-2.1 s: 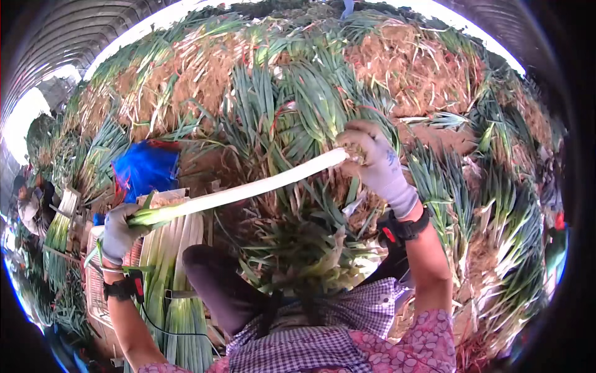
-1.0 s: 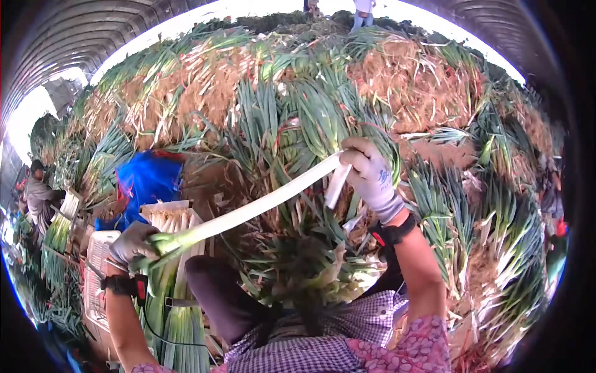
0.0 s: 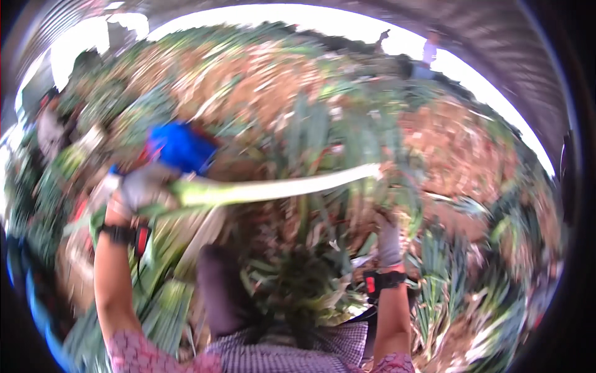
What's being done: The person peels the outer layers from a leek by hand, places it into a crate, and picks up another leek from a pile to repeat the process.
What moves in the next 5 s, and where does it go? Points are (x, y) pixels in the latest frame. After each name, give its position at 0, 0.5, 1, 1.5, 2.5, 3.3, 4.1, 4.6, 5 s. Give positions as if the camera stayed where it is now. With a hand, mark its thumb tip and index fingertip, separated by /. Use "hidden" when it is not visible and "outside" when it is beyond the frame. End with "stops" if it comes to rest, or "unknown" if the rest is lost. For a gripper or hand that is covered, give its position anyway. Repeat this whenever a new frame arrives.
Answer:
long white-stemmed leek: (219, 193) (65, 235) (137, 259) (144, 248) (145, 244) (135, 266) (131, 278) (132, 277) (124, 271)
left hand: (161, 212)/(170, 192) (48, 254)/(46, 244) (130, 266)/(127, 263) (128, 264)/(127, 263) (135, 252)/(136, 253) (124, 269)/(123, 275) (101, 317)/(100, 316) (94, 362)/(94, 360) (113, 319)/(114, 314)
right hand: (368, 212)/(366, 205) (311, 230)/(309, 227) (291, 237)/(288, 238) (297, 247)/(293, 247) (305, 261)/(300, 260) (205, 220)/(200, 215) (176, 217)/(170, 205) stops

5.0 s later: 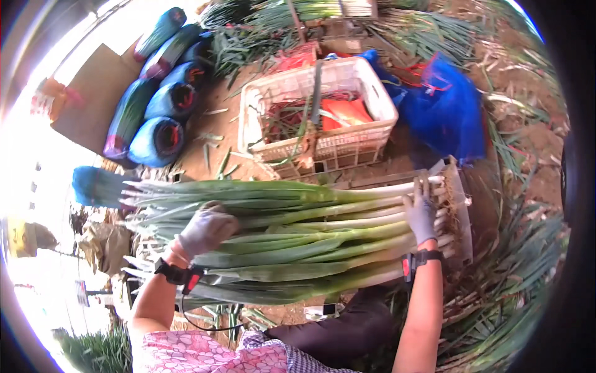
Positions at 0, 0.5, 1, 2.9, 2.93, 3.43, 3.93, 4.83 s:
leek with fanned green leaves: hidden hidden hidden (508, 332) (508, 332) (517, 322) hidden (487, 345)
left hand: (224, 226)/(233, 221) (202, 193)/(206, 182) (293, 171)/(288, 169) outside/(431, 371) outside/(430, 371) outside/(432, 367) (427, 366)/(426, 360) (483, 310)/(481, 314)
right hand: (405, 197)/(417, 178) (409, 198)/(422, 180) (406, 327)/(414, 322) (386, 343)/(392, 336) (396, 338)/(403, 332) (435, 321)/(439, 327) outside/(412, 368) (437, 367)/(449, 361)

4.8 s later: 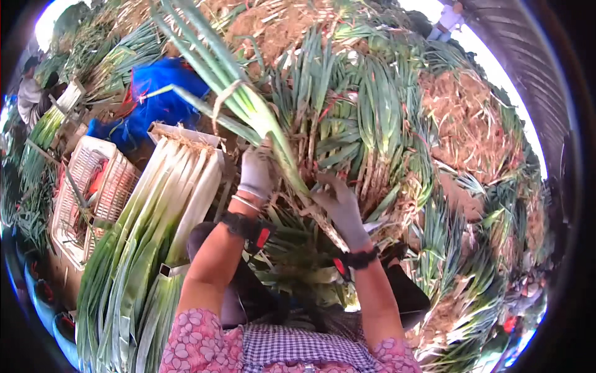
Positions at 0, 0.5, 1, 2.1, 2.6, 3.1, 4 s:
leek with fanned green leaves: (272, 135) (291, 135) (299, 138) (275, 146) (265, 141) (289, 152) (283, 141)
left hand: (267, 137)/(276, 140) (294, 151)/(299, 145) (292, 161)/(300, 153) (281, 136)/(295, 137) (264, 127)/(278, 128) (291, 141)/(307, 140) (266, 133)/(296, 130)
right hand: (316, 194)/(322, 180) (304, 172)/(307, 161) (317, 191)/(326, 191) (296, 168)/(300, 154) (336, 261)/(334, 250) (318, 168)/(320, 146) (301, 184)/(296, 179)

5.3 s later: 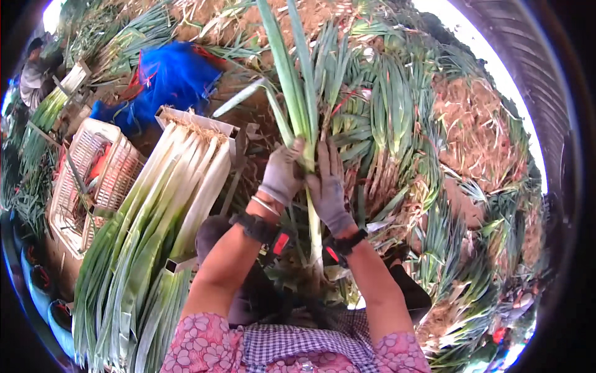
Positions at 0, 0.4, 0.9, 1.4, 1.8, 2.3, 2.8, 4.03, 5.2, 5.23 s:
leek with fanned green leaves: (308, 154) (312, 152) (279, 122) (277, 101) (251, 96) (260, 126) (248, 109) (378, 218) (158, 272) (159, 272)
left hand: (304, 141)/(316, 143) (304, 136)/(321, 137) (277, 112)/(295, 112) (301, 135)/(309, 139) (286, 119)/(291, 124) (290, 150)/(288, 160) (285, 133)/(289, 136) (368, 222)/(372, 206) (165, 290)/(146, 287) (165, 292)/(147, 289)
right hand: (312, 166)/(327, 140) (322, 165)/(336, 144) (311, 237)/(310, 228) (326, 237)/(322, 232) (319, 248)/(315, 237) (327, 265)/(319, 262) (351, 253)/(361, 230) (509, 255)/(509, 228) (341, 218)/(335, 211) (340, 218)/(334, 212)

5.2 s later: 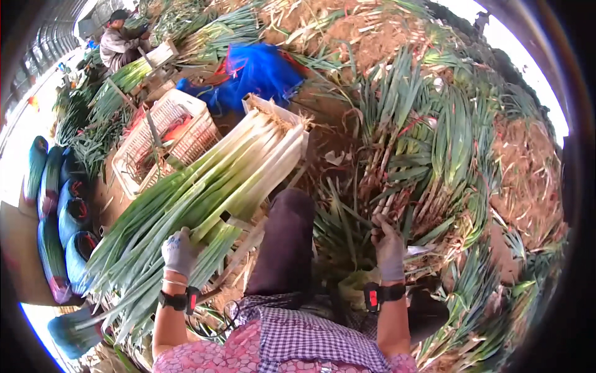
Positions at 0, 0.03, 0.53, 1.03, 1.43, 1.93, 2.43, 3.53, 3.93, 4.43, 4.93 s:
leek with fanned green leaves: (207, 227) (207, 227) (210, 225) (215, 211) (201, 208) (277, 229) (290, 220) (263, 217) (240, 240) (204, 210) (225, 210)
white strip of leek skin: hidden hidden hidden hidden hidden hidden hidden (450, 149) (475, 189) (482, 218) (428, 232)
left hand: (206, 244)/(190, 236) (206, 246)/(190, 238) (208, 242)/(192, 225) (215, 229)/(213, 216) (199, 219)/(196, 207) (266, 239)/(272, 226) (277, 229)/(285, 219) (253, 229)/(255, 218) (223, 251)/(234, 232) (194, 225)/(194, 213) (215, 222)/(219, 215)
right hand: (386, 222)/(382, 215) (385, 222)/(381, 216) (358, 241)/(356, 234) (358, 257)/(357, 251) (358, 201)/(357, 185) (293, 171)/(289, 146) (344, 202)/(344, 189) (495, 167)/(492, 163) (504, 195)/(505, 191) (499, 224)/(498, 218) (481, 232)/(478, 227)

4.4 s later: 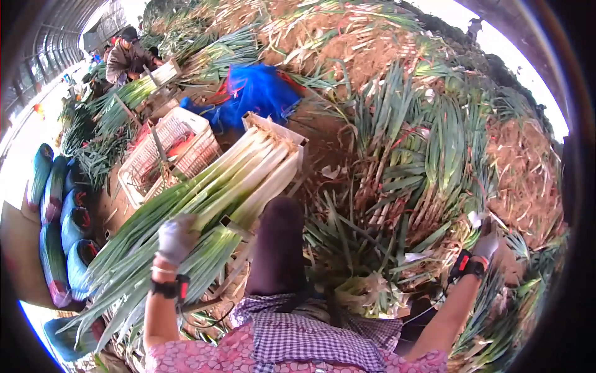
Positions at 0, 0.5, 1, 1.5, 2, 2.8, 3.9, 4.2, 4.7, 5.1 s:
leek with fanned green leaves: (205, 218) (224, 219) (227, 222) (226, 213) (228, 216) (240, 198) hidden hidden hidden hidden
leek with dirty outer skin: hidden hidden hidden hidden hidden hidden (439, 195) (444, 191) (427, 203) (379, 192)
white strip of leek skin: (475, 219) (419, 235) (381, 245) hidden hidden hidden hidden hidden hidden hidden
left hand: (195, 232)/(195, 221) (214, 231)/(219, 224) (218, 234)/(220, 219) (220, 238)/(222, 224) (224, 240)/(223, 227) (218, 209)/(217, 195) (357, 211)/(368, 201) (361, 221)/(370, 215) (378, 218)/(380, 214) (382, 188)/(384, 194)
right hand: (493, 223)/(492, 217) (472, 230)/(470, 226) (436, 216)/(433, 211) (298, 159)/(294, 156) (288, 162)/(286, 160) (354, 245)/(357, 241) (423, 224)/(431, 232) (422, 219)/(426, 225) (412, 213)/(401, 215) (360, 285)/(358, 283)

